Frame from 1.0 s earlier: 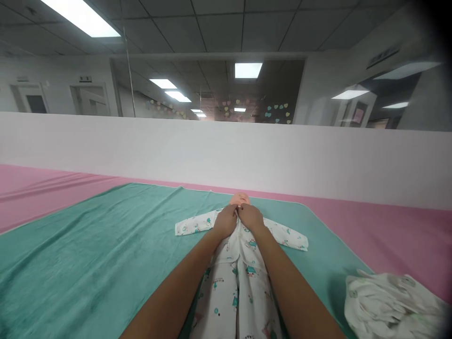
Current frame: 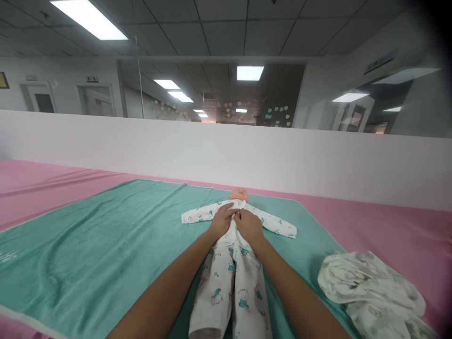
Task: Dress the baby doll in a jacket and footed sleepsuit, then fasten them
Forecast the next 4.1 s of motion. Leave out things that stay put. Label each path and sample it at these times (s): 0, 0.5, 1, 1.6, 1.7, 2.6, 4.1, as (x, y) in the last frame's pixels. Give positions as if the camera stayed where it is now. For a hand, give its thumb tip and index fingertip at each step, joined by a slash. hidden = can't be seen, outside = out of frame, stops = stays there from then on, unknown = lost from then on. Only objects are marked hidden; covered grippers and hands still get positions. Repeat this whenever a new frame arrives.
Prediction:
left hand: (231, 214)/(239, 210) (233, 214)/(241, 211) (234, 215)/(242, 214) (231, 216)/(241, 211) (232, 216)/(241, 211) (232, 217)/(241, 218) (231, 221)/(240, 224)
right hand: (239, 214)/(240, 218) (243, 213)/(242, 219) (243, 214)/(242, 220) (244, 220)/(246, 224) (245, 221)/(247, 224) (248, 217)/(248, 222) (243, 227)/(244, 234)

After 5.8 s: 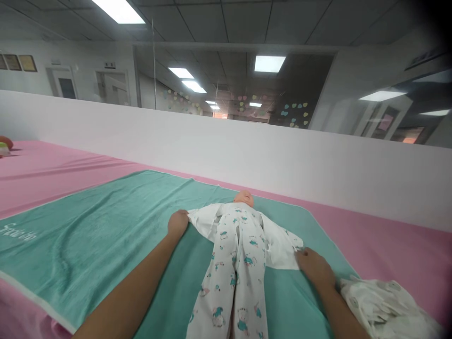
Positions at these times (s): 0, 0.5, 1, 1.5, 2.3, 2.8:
white patterned baby jacket: (244, 229) (240, 227) (224, 228) (219, 229) (227, 231) (255, 232)
baby doll in patterned sleepsuit: (238, 241) (237, 239) (243, 235) (249, 231) (242, 239) (242, 239)
left hand: (182, 219)/(187, 218) (221, 209)/(223, 204) (211, 210)/(212, 203) (203, 214)/(208, 215) (206, 216)/(205, 214) (219, 209)/(220, 202)
right hand: (301, 253)/(302, 261) (226, 207)/(226, 206) unknown

